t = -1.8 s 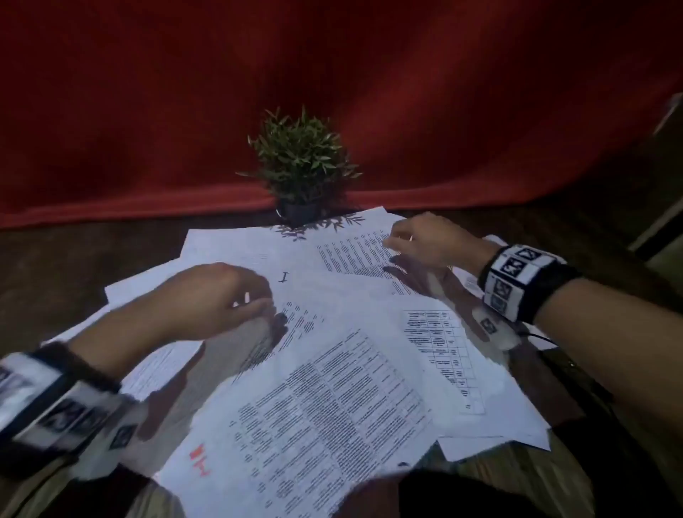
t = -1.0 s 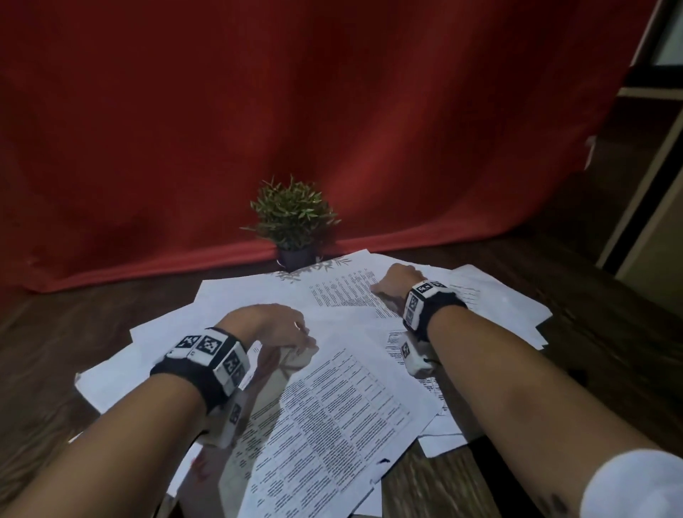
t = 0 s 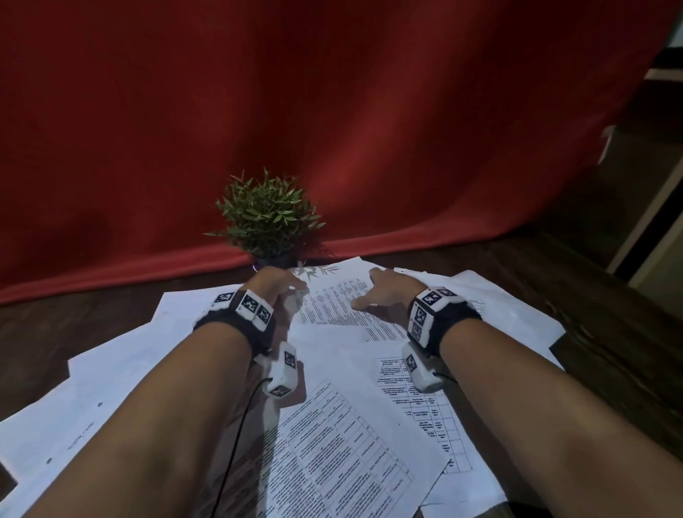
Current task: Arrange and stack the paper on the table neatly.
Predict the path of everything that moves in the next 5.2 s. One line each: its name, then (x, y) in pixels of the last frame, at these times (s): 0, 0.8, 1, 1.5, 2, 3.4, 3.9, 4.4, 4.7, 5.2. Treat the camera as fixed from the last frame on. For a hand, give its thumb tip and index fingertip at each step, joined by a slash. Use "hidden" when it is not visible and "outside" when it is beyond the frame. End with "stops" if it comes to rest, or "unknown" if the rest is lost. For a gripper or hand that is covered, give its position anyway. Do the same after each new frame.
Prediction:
stack of printed sheets: (333, 299) (300, 288) (302, 281) (279, 192) (257, 257) (339, 243) (247, 227) (209, 242) (190, 239) (214, 231)
printed sheet marked I.T: hidden (377, 284) (389, 256) (469, 168) (373, 246) hidden hidden hidden hidden hidden
pair of printed sheets marked I.T: hidden hidden hidden hidden hidden hidden (401, 304) (379, 291) (381, 245) (409, 214)
left hand: (304, 284)/(298, 289) (257, 273)/(254, 261) (258, 266)/(254, 249) (211, 127)/(208, 128) (305, 81)/(310, 105) (320, 242)/(306, 231) (208, 235)/(214, 226) (179, 256)/(188, 265) (158, 247)/(159, 248) (179, 235)/(180, 226)
right hand: (350, 300)/(374, 276) (378, 252)/(379, 256) (386, 220)/(386, 227) (463, 47)/(459, 47) (356, 111)/(371, 111) (390, 278)/(386, 269) (409, 301)/(437, 302) (399, 254)/(406, 243) (416, 174)/(426, 178) (455, 115)/(458, 123)

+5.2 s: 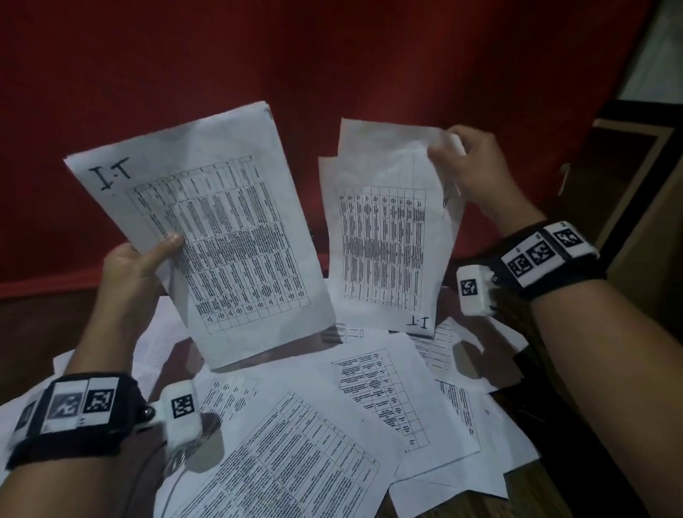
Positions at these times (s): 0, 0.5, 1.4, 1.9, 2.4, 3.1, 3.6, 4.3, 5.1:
stack of printed sheets: (211, 237) (257, 249) (259, 286) (323, 203) (256, 192) (282, 223) (335, 232) (302, 250) (337, 239)
pair of printed sheets marked I.T: (390, 230) (391, 219) (352, 265) (369, 314) (437, 275) (357, 250) (348, 210) (399, 282) hidden
left hand: (179, 238)/(181, 231) (229, 219)/(224, 172) (273, 223)/(277, 240) (319, 234)/(310, 240) (236, 215)/(239, 231) (278, 246)/(274, 255) (305, 221)/(299, 209) (277, 198)/(281, 223) (286, 208)/(286, 207)
right hand: (430, 147)/(433, 154) (445, 100)/(444, 99) (396, 240)/(386, 229) (381, 271)/(381, 274) (477, 253)/(470, 256) (396, 247)/(384, 249) (411, 185)/(401, 183) (407, 232)/(393, 234) (377, 203)/(412, 191)

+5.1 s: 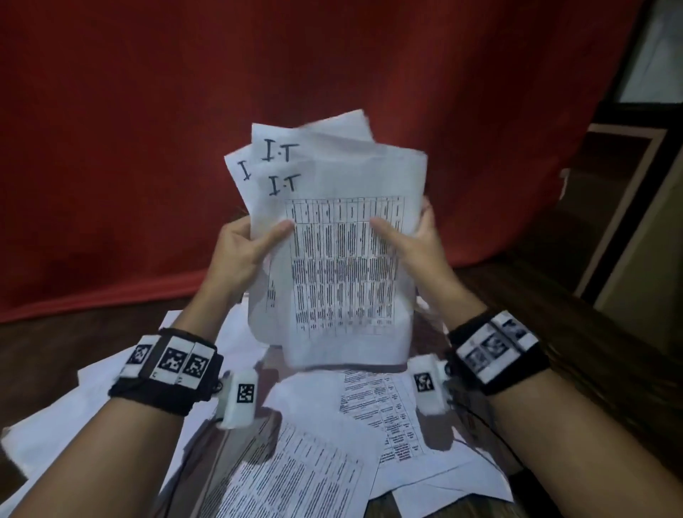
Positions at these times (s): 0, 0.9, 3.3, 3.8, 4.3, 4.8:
stack of printed sheets: (336, 251) (297, 254) hidden hidden (190, 233) (202, 223)
bunch of printed sheets: hidden (427, 339) (385, 317) (403, 349) (404, 328) (419, 213)
left hand: (287, 223)/(287, 223) (276, 265)/(271, 259) unknown
right hand: (372, 216)/(407, 203) (381, 305)/(375, 292) (326, 281)/(326, 281) (379, 305)/(392, 287) (399, 297)/(400, 293) (447, 188)/(439, 177)

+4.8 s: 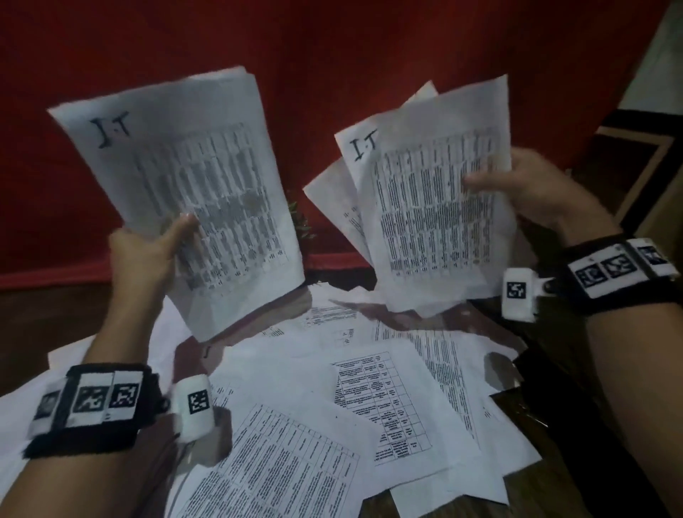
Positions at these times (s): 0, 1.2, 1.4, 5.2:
stack of printed sheets: (197, 198) (283, 239) (338, 255) (189, 231)
bunch of printed sheets: (432, 203) (390, 232) hidden hidden
left hand: (195, 212)/(181, 213) (268, 200)/(278, 212) (284, 206)/(301, 219) (136, 231)/(148, 230)
right hand: (466, 179)/(457, 166) (426, 196)/(423, 194) (386, 218)/(384, 218) (493, 240)/(484, 235)

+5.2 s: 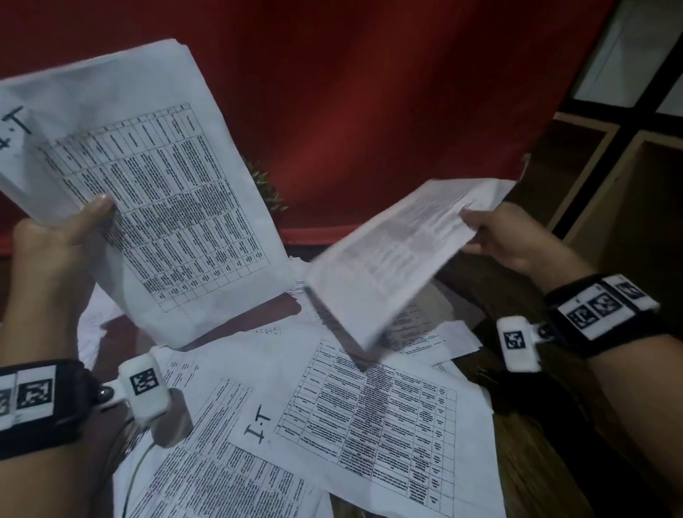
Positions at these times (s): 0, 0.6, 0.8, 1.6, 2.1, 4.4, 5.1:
stack of printed sheets: (149, 198) (170, 211) (171, 211) (219, 227) (317, 199) (113, 202) (115, 202)
printed table sheet: (400, 251) (393, 431) (373, 439) (327, 231) hidden hidden hidden
left hand: (88, 194)/(101, 195) (138, 208)/(138, 200) (142, 209)/(145, 205) (240, 213)/(237, 212) (271, 154)/(255, 147) (44, 198)/(56, 202) (66, 199)/(65, 194)
right hand: (460, 213)/(452, 209) (343, 347)/(358, 342) (335, 353)/(340, 335) (384, 180)/(384, 165) (385, 144)/(403, 140) (322, 280)/(324, 272) (315, 265)/(317, 259)

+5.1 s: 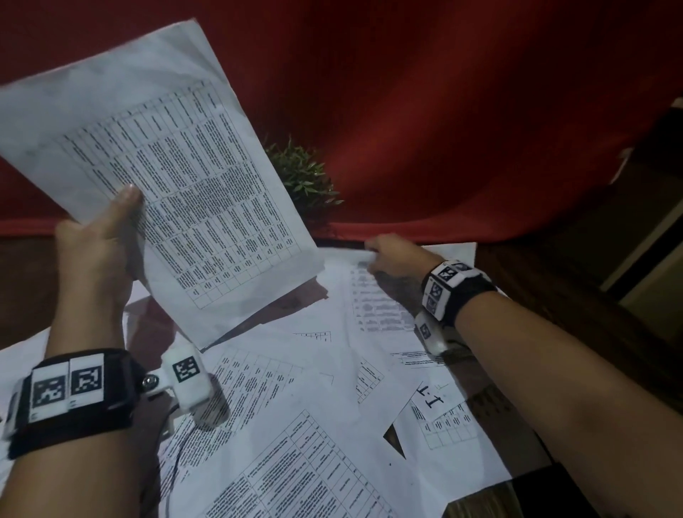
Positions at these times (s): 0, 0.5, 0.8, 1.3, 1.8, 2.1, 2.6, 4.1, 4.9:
stack of printed sheets: (176, 190) (225, 194) (302, 230) (349, 221) (398, 241) (394, 234) (371, 237) (205, 180) (207, 183)
few printed table sheets: (390, 304) (436, 210) (399, 244) (452, 225) hidden hidden hidden hidden hidden
white sheet marked I.T: hidden hidden hidden hidden hidden hidden hidden (418, 355) (429, 332)
left hand: (131, 186)/(132, 181) (196, 181)/(187, 191) (308, 186)/(306, 184) (310, 172)/(314, 166) (351, 156)/(363, 179) (351, 197)/(337, 167) (340, 227)/(334, 228) (158, 183)/(164, 183) (172, 181)/(172, 171)
right hand: (367, 264)/(368, 258) (492, 179)/(492, 171) (460, 182)/(462, 184) (524, 184)/(518, 180) (456, 207)/(450, 200) (456, 214)/(497, 182) (441, 261)/(438, 243) (435, 277)/(438, 270) (427, 308)/(422, 294)

